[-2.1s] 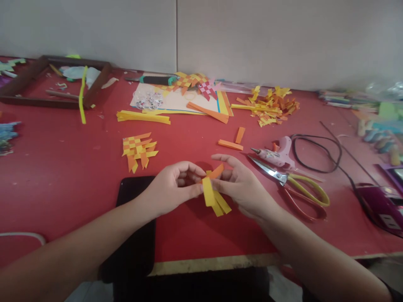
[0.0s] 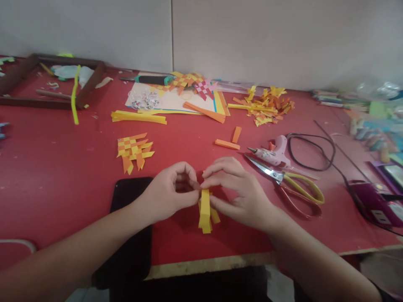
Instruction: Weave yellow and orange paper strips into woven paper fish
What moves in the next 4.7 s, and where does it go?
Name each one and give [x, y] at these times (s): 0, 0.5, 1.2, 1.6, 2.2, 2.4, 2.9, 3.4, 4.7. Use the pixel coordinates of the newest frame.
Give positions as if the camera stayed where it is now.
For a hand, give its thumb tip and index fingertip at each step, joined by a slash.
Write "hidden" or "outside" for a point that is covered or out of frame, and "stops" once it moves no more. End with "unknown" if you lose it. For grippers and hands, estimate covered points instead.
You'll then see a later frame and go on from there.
orange paper strip: [200, 190] [204, 177] [203, 183] [205, 182] [220, 179] [221, 181] [212, 179] [201, 183] [197, 176]
yellow paper strip: [207, 221] [209, 210] [204, 208] [206, 212] [209, 210] [205, 209] [204, 198] [202, 203] [214, 188]
yellow paper strip: [205, 205] [211, 181] [213, 181] [211, 192] [208, 184] [207, 182] [204, 174] [207, 181] [218, 167]
left hand: [204, 197]/[193, 183] [208, 189]/[197, 180] [207, 192]/[199, 180] [207, 194]/[198, 181] [210, 188]/[201, 175] [208, 188]/[197, 174] [204, 184]/[196, 169] [204, 186]/[196, 168] [202, 176]/[201, 170]
right hand: [207, 191]/[202, 189] [205, 183]/[206, 181] [203, 184]/[212, 182] [205, 179]/[210, 183] [205, 179]/[215, 176] [206, 180]/[209, 177] [208, 184]/[200, 176] [208, 185]/[205, 182] [238, 160]/[235, 152]

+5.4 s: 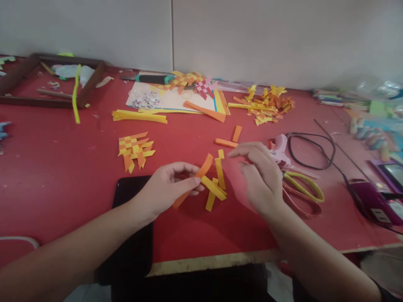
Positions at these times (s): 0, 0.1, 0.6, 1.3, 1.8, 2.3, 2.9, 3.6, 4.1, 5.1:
orange paper strip: [198, 177] [201, 175] [209, 180] [207, 180] [208, 178] [198, 172] [194, 175] [193, 178] [206, 193] [201, 176]
yellow paper strip: [213, 188] [214, 184] [221, 200] [221, 198] [219, 197] [217, 175] [211, 171] [214, 176] [226, 209] [207, 196]
yellow paper strip: [219, 167] [219, 167] [219, 167] [219, 167] [219, 167] [219, 167] [219, 167] [219, 167] [219, 167] [270, 135]
left hand: [205, 178]/[200, 174] [205, 178]/[201, 178] [210, 191]/[209, 198] [209, 191]/[203, 200] [210, 191]/[206, 197] [205, 179]/[200, 173] [200, 169]/[192, 175] [204, 177]/[189, 182] [213, 197]/[203, 198] [204, 181]/[202, 176]
right hand: [240, 159]/[228, 160] [230, 162]/[222, 173] [205, 181]/[207, 181] [209, 175]/[213, 185] [206, 180]/[212, 188] [210, 176]/[212, 172] [218, 167]/[220, 166] [212, 174]/[216, 176] [218, 166]/[214, 156] [266, 143]/[271, 132]

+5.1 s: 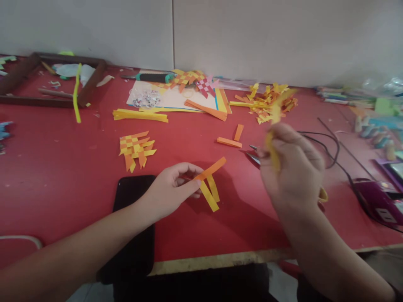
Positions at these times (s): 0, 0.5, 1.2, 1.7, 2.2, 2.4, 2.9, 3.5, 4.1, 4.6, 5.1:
orange paper strip: [203, 175] [202, 178] [202, 179] [208, 174] [208, 184] [207, 185] [211, 187] [211, 187] [211, 185] [206, 175] [207, 174]
yellow paper strip: [208, 195] [210, 195] [212, 193] [210, 197] [213, 206] [211, 202] [210, 204] [209, 205] [209, 202] [204, 202] [203, 199]
yellow paper strip: [273, 134] [205, 169] [207, 171] [201, 173] [212, 183] [217, 178] [230, 167] [229, 166] [234, 171] [214, 176] [207, 179]
left hand: [205, 181]/[203, 176] [205, 183]/[197, 168] [204, 184]/[193, 164] [206, 182]/[192, 163] [208, 187]/[192, 155] [208, 188]/[195, 159] [208, 191]/[204, 181] [209, 191]/[205, 183] [206, 189]/[204, 183] [202, 176]/[202, 175] [204, 174]/[198, 185]
right hand: [269, 142]/[274, 131] [212, 177]/[217, 161] [211, 174]/[217, 163] [210, 177]/[214, 165] [210, 190]/[206, 182] [214, 179]/[211, 176] [228, 155]/[227, 148] [227, 155]/[226, 156] [228, 153]/[226, 150] [215, 173]/[217, 149] [209, 184]/[207, 166]

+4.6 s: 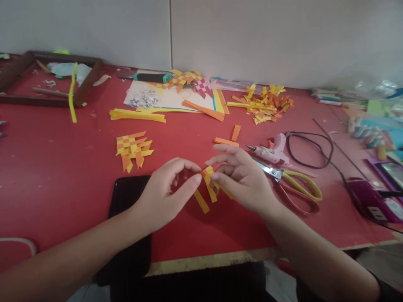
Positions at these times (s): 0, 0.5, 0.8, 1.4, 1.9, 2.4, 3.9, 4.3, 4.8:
orange paper strip: [203, 174] [204, 174] [195, 180] [205, 170] [199, 184] [203, 176] [203, 175] [202, 171] [203, 171]
yellow paper strip: [201, 201] [200, 199] [200, 199] [199, 199] [199, 199] [205, 201] [208, 202] [209, 194] [210, 195]
yellow paper strip: [211, 175] [204, 179] [202, 175] [203, 175] [225, 162] [226, 162] [209, 170] [204, 175] [203, 176]
left hand: [199, 176]/[200, 175] [201, 173]/[195, 185] [197, 168]/[193, 179] [198, 172]/[197, 171] [192, 184]/[188, 186] [202, 179]/[199, 179] [205, 178]/[193, 171] [204, 181]/[189, 166] [203, 177]/[192, 168]
right hand: [212, 173]/[214, 149] [206, 184]/[204, 166] [208, 177]/[207, 164] [208, 175]/[205, 179] [222, 155]/[222, 161] [222, 155]/[222, 160] [210, 169]/[214, 179] [206, 175]/[206, 183] [205, 178]/[206, 186]

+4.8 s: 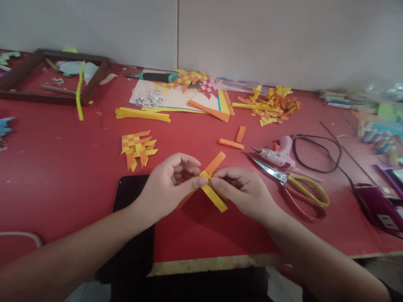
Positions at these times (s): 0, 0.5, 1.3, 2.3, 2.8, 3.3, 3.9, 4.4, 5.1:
orange paper strip: [207, 172] [206, 180] [213, 174] [215, 176] [214, 175] [205, 179] [207, 187] [210, 184] [205, 175]
yellow paper strip: [214, 197] [215, 200] [214, 198] [208, 200] [207, 200] [207, 203] [207, 208] [207, 206] [205, 199]
yellow paper strip: [207, 177] [217, 191] [221, 193] [216, 199] [215, 197] [217, 202] [211, 176] [213, 192] [205, 174]
left hand: [207, 178]/[197, 168] [207, 175]/[202, 171] [209, 178]/[201, 168] [206, 179]/[201, 171] [205, 180]/[198, 174] [205, 183]/[200, 174] [208, 191]/[203, 179] [207, 187]/[201, 178] [203, 177]/[194, 171]
right hand: [209, 179]/[210, 188] [207, 181]/[212, 189] [208, 180]/[212, 185] [206, 182]/[208, 188] [224, 174]/[219, 158] [218, 185]/[207, 182] [211, 184]/[209, 184] [238, 159]/[233, 156] [288, 145]/[275, 146]

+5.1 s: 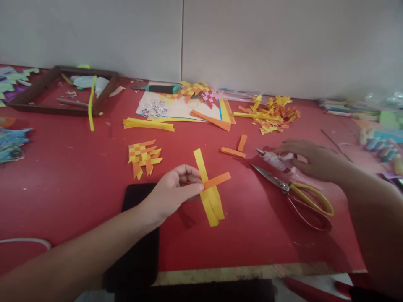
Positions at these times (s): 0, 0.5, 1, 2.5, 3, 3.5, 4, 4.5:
orange paper strip: [208, 184] [205, 179] [206, 175] [226, 194] [225, 195] [228, 196] [223, 190] [223, 189]
yellow paper strip: [208, 208] [207, 202] [207, 198] [214, 207] [215, 210] [213, 211] [214, 211] [218, 212]
yellow paper strip: [208, 183] [204, 178] [206, 182] [220, 207] [221, 209] [219, 210] [221, 208] [225, 208]
pink hot glue gun: [277, 161] [275, 170] [271, 184] [234, 169] stops
left hand: [207, 186]/[198, 179] [204, 181]/[196, 176] [204, 179]/[196, 178] [212, 198]/[221, 197] [215, 198]/[220, 198] [215, 198]/[218, 194] [216, 192]/[214, 188] [216, 193]/[217, 188]

